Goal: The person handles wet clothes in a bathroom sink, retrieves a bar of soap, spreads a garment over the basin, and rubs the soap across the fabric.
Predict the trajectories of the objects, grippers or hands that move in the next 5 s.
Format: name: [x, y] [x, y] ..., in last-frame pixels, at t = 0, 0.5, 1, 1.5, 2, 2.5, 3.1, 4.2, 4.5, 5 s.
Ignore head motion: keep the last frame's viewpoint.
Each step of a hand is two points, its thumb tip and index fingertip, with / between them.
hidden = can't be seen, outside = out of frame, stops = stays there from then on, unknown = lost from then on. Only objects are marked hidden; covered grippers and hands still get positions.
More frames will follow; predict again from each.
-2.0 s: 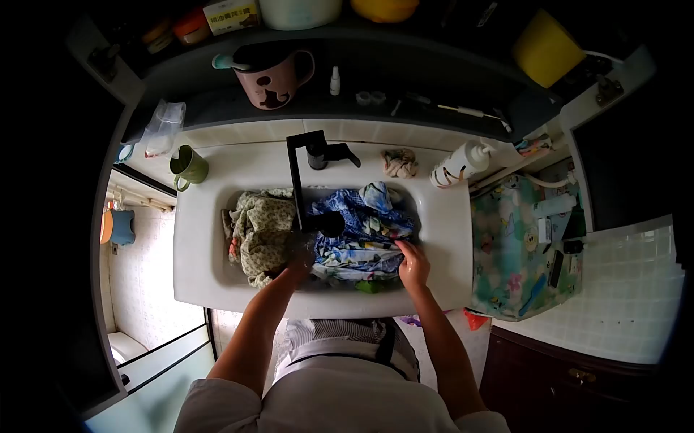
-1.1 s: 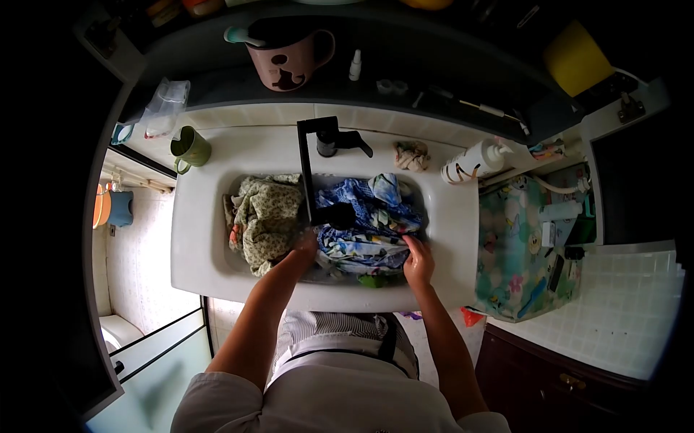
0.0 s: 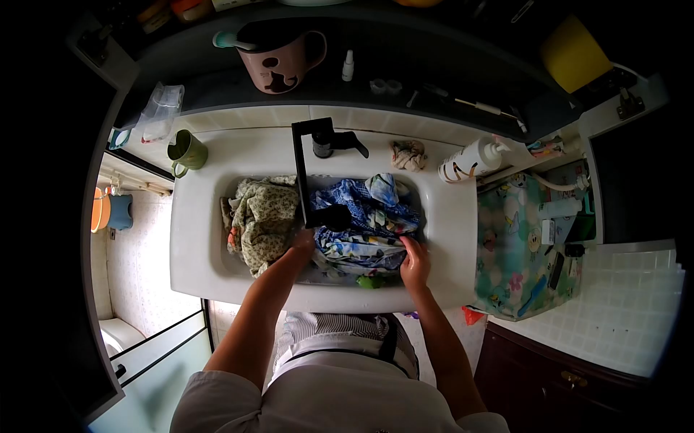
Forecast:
left hand: [310, 234]/[311, 230] [311, 230]/[312, 226] [310, 234]/[313, 230] [308, 236]/[313, 224] [308, 235]/[313, 221] [308, 232]/[312, 216] [314, 235]/[319, 226] [368, 273]/[358, 237] [369, 273]/[365, 236] [336, 245]/[321, 232]
right hand: [410, 251]/[404, 238] [409, 251]/[404, 239] [410, 251]/[404, 239] [409, 251]/[404, 238] [409, 252]/[404, 239] [409, 252]/[404, 238] [410, 255]/[403, 238] [335, 231]/[339, 228] [333, 220]/[335, 216] [332, 226]/[329, 217]

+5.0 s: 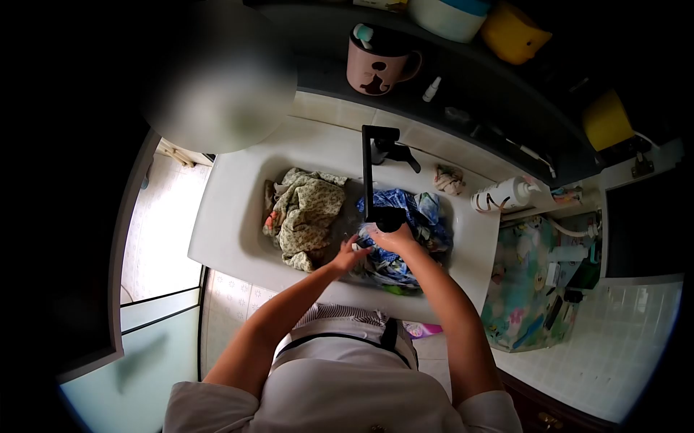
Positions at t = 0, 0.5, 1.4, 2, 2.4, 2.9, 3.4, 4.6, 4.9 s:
left hand: [370, 249]/[356, 234] [359, 229]/[357, 224] [352, 243]/[350, 236] [347, 250]/[344, 244] [347, 249]/[342, 242] [346, 248]/[343, 242] [353, 233]/[355, 230] [407, 226]/[405, 220] [396, 242]/[398, 228]

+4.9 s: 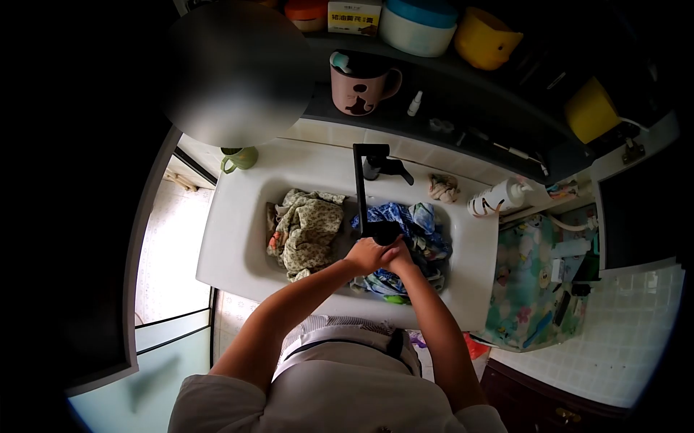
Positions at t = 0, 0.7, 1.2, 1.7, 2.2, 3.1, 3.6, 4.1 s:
blue floral garment: [402, 247] [408, 248] [401, 247] [397, 246] [401, 245] [402, 251] [412, 257] [408, 258]
left hand: [395, 253]/[396, 239] [368, 256]/[364, 239] [403, 259]/[399, 234] [394, 262]/[399, 241] [393, 266]/[369, 246] [372, 281]/[371, 260] [405, 280]/[379, 257] [406, 275]/[383, 250]
right hand: [373, 254]/[374, 239] [376, 260]/[373, 250] [394, 274]/[420, 238] [394, 270]/[416, 238] [405, 274]/[411, 253] [375, 247]/[375, 243] [394, 257]/[399, 253] [398, 195]/[393, 196]

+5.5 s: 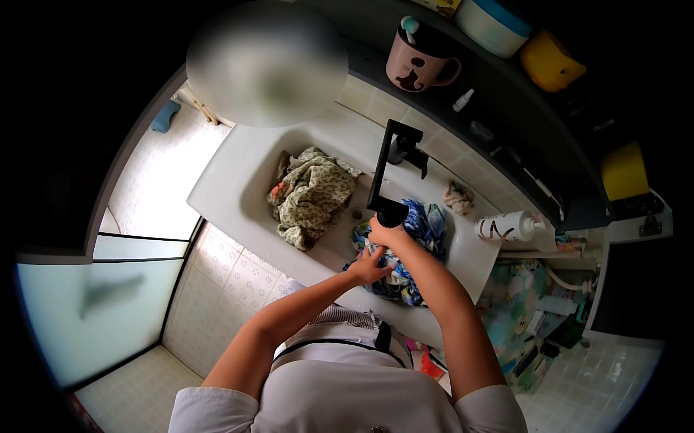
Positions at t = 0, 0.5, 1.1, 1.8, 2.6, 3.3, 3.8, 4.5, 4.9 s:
left hand: [396, 268]/[387, 243] [382, 266]/[381, 244] [328, 221]/[332, 180] [331, 217]/[332, 180] [320, 246]/[320, 202] [323, 233]/[323, 199] [290, 221]/[304, 214] [326, 228]/[342, 204] [320, 223]/[336, 201]

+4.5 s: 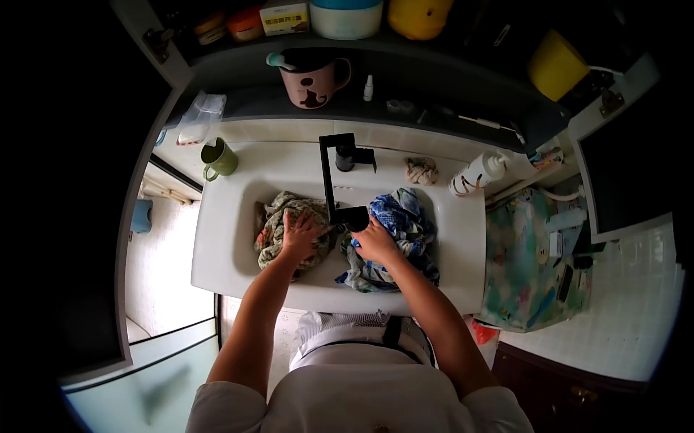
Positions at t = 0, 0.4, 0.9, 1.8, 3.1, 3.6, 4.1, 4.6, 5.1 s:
blue floral garment: [395, 240] [393, 241] [394, 241] [392, 242] [393, 242] [393, 242] [392, 242] [381, 239] [378, 234]
beige patterned garment: [294, 231] [292, 231] [292, 234] [290, 233] [216, 285] [216, 285] [289, 235] [296, 234] [299, 233]
left hand: [316, 254]/[320, 226] [309, 252]/[314, 226] [306, 247]/[313, 234] [304, 247]/[312, 236] [72, 316]/[30, 237] [85, 326]/[43, 252] [305, 234]/[292, 206] [313, 266]/[287, 227] [331, 273]/[321, 246]
right hand: [359, 248]/[356, 239] [356, 249]/[350, 235] [356, 249]/[351, 236] [354, 249]/[351, 238] [354, 250]/[351, 239] [354, 249]/[351, 240] [350, 252]/[349, 242] [383, 249]/[416, 232] [329, 267]/[333, 252]

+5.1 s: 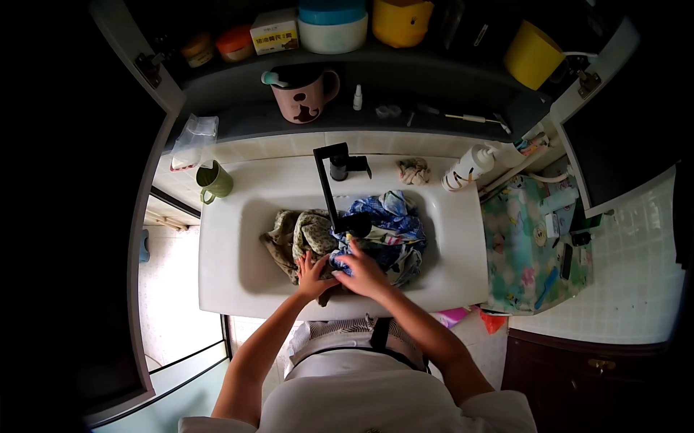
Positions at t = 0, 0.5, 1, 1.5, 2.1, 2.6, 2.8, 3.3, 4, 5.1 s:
blue floral garment: [381, 237] [372, 242] [343, 246] [339, 249] [340, 249] [344, 244] [350, 242] [363, 233] [365, 233] [370, 249]
left hand: [338, 281]/[325, 256] [354, 266]/[355, 255] [269, 265]/[268, 262] [297, 259]/[291, 239] [306, 266]/[301, 243] [314, 264]/[311, 243] [326, 261]/[330, 246] [360, 284]/[349, 248] [347, 271]/[351, 237] [360, 251]/[353, 240]
right hand: [336, 275]/[339, 260] [381, 218]/[380, 194] [366, 205]/[361, 178] [369, 185]/[367, 173] [376, 186]/[373, 173] [353, 246]/[351, 231] [375, 235]/[372, 225] [356, 253]/[376, 216] [358, 236]/[363, 214] [329, 278]/[331, 271]

